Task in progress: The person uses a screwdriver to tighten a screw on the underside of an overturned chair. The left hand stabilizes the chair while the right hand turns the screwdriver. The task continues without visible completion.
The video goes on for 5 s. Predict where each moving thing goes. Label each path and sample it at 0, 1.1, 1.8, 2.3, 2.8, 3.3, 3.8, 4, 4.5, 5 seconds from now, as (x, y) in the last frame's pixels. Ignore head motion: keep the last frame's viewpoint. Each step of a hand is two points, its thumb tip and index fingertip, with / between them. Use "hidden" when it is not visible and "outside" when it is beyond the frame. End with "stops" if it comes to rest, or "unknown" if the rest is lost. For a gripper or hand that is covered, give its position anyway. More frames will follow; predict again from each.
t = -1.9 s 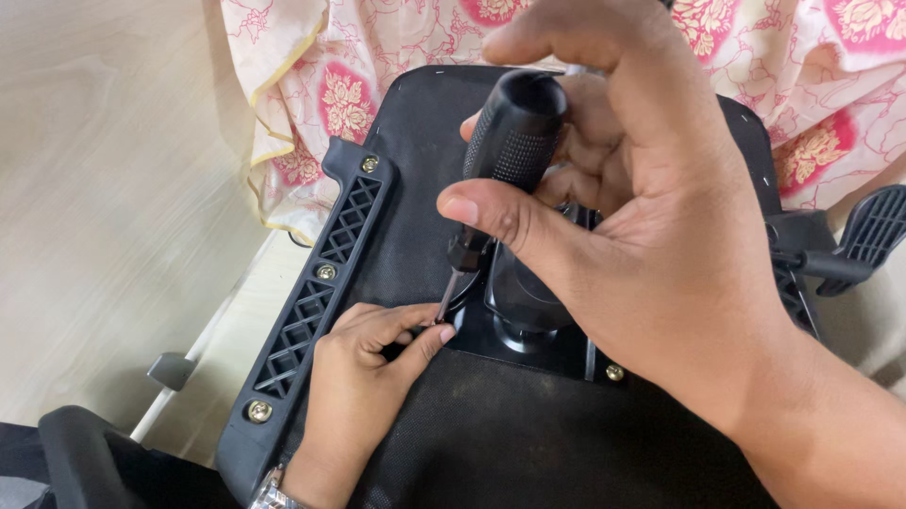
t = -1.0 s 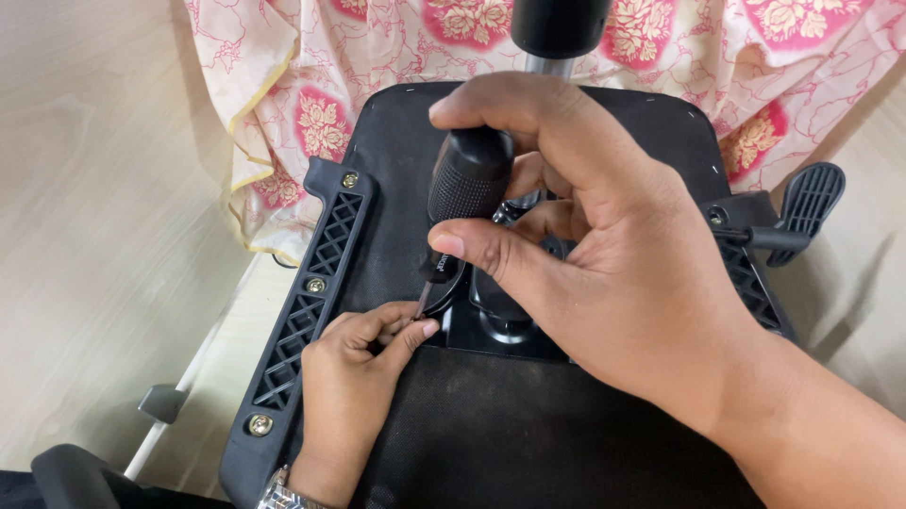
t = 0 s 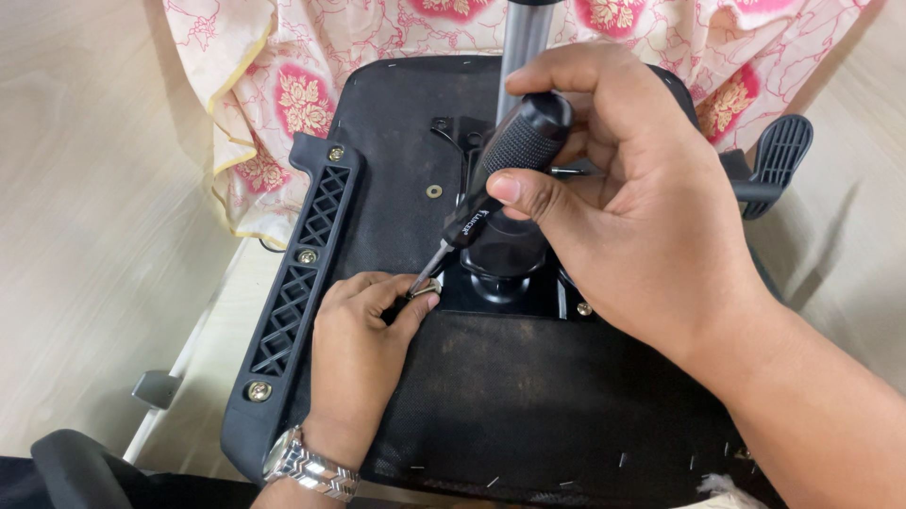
black-handled screwdriver: (495, 181) (518, 205) (493, 215) (478, 206) (450, 214) (454, 218) (452, 219) (438, 210) (416, 190) (419, 202)
left hand: (431, 297)/(417, 282) (413, 305)/(417, 284) (428, 300)/(417, 287) (425, 295)/(419, 280) stops
right hand: (497, 189)/(523, 92) (530, 188)/(563, 121) (509, 206)/(537, 148) (505, 200)/(534, 128) (458, 212)/(460, 120) (430, 210)/(497, 106) (450, 215)/(463, 112) (452, 218)/(459, 103) (403, 193)/(431, 83) (404, 206)/(414, 89)

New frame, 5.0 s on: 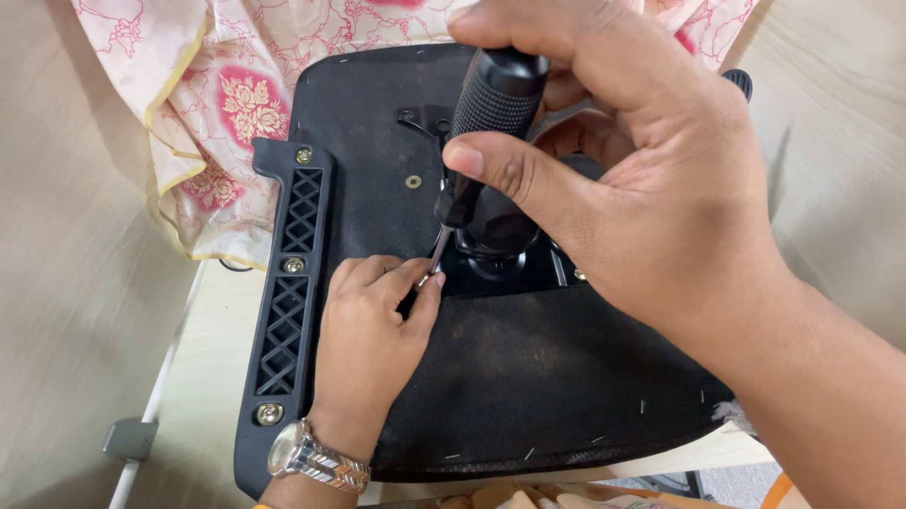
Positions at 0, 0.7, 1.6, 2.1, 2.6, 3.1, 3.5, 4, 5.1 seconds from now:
black-handled screwdriver: (476, 156) (464, 143) (476, 147) (468, 151) (483, 147) (485, 155) (489, 150) (498, 160) (490, 164)
right hand: (456, 163)/(470, 29) (479, 155)/(478, 56) (461, 162)/(494, 8) (454, 181)/(459, 10) (469, 161)/(491, 13) (464, 172)/(488, 24) (484, 173)/(506, 28) (471, 176)/(525, 27) (465, 170)/(493, 49)

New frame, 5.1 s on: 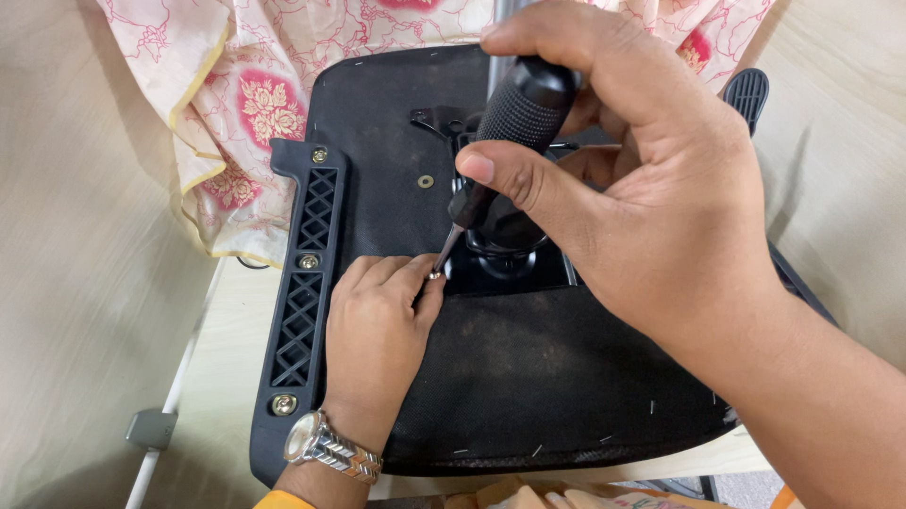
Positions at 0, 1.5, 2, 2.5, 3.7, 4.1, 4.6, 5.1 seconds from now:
black-handled screwdriver: (495, 163) (483, 156) (481, 169) (482, 157) (503, 179) (508, 180) (493, 173) (504, 165)
right hand: (471, 168)/(498, 51) (481, 171)/(482, 23) (451, 200)/(478, 63) (484, 173)/(484, 30) (455, 201)/(504, 81) (474, 195)/(500, 98) (479, 182)/(483, 80) (496, 171)/(509, 87)

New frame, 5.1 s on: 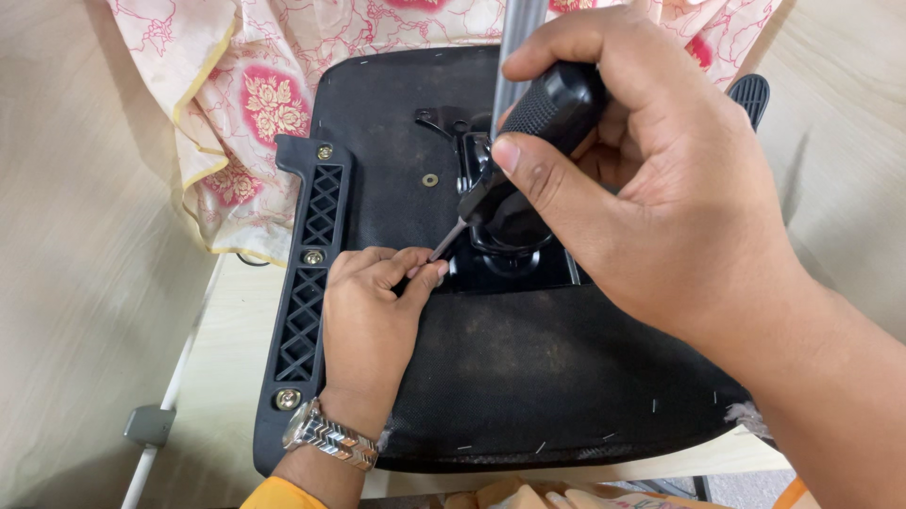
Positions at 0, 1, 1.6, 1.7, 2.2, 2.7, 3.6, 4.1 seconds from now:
black-handled screwdriver: (517, 156) (509, 158) (458, 156) (460, 152) (466, 146) (480, 158) (477, 156) (483, 179)
small metal screw: (429, 263) (430, 275) stops
left hand: (443, 267)/(430, 256) (448, 274)/(418, 260) (438, 272)/(424, 276) (439, 274)/(426, 274) (439, 271)/(427, 273) (448, 280)/(441, 270) (443, 275)/(434, 262) (443, 275)/(437, 261)
right hand: (509, 161)/(523, 78) (501, 161)/(511, 72) (420, 158)/(453, 57) (413, 154)/(465, 59) (495, 108)/outside (464, 133)/(484, 42) (449, 171)/(470, 51) (445, 205)/(482, 85)

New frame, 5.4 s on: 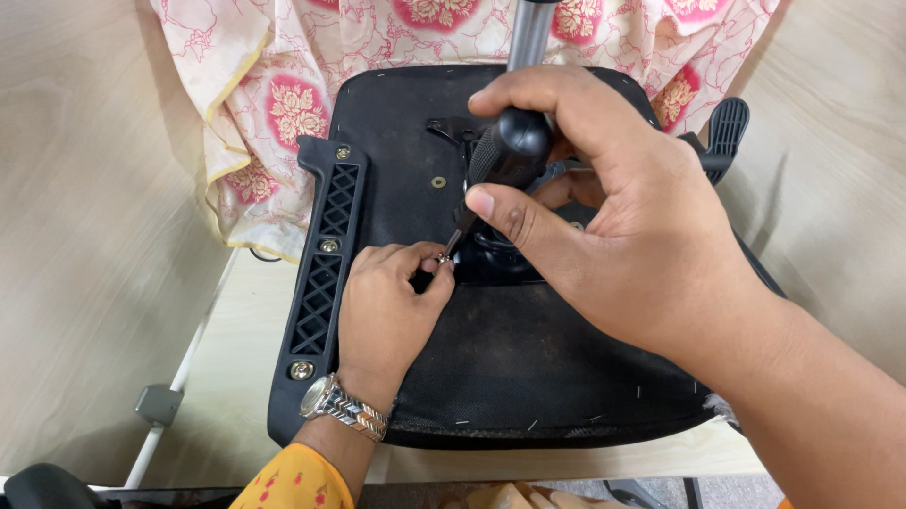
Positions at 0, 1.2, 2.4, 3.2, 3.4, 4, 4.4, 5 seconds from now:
black-handled screwdriver: (491, 177) (537, 162) (522, 116) (534, 126) (547, 125) (537, 126) (533, 129) (527, 130)
right hand: (470, 196)/(476, 99) (535, 181)/(524, 77) (506, 128)/(516, 31) (531, 122)/(528, 38) (543, 113)/(540, 23) (518, 124)/(523, 29) (520, 133)/(524, 49) (510, 147)/(515, 46)

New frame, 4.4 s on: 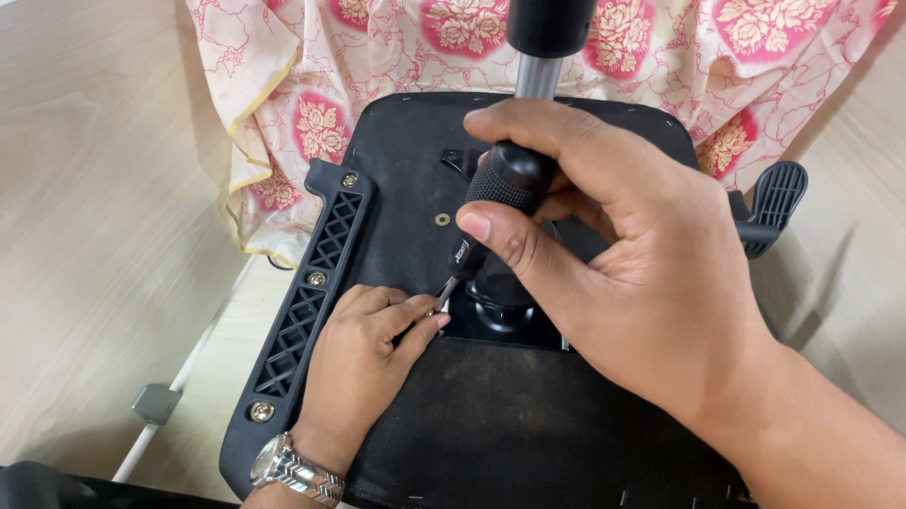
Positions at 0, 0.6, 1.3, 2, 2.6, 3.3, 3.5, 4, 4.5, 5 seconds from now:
right hand: (469, 222)/(482, 127) (458, 236)/(470, 123) (486, 212)/(477, 112) (476, 224)/(489, 126) (466, 248)/(458, 133) (473, 241)/(465, 117) (468, 234)/(490, 97) (474, 227)/(482, 114) (467, 230)/(485, 119) (470, 230)/(467, 121)

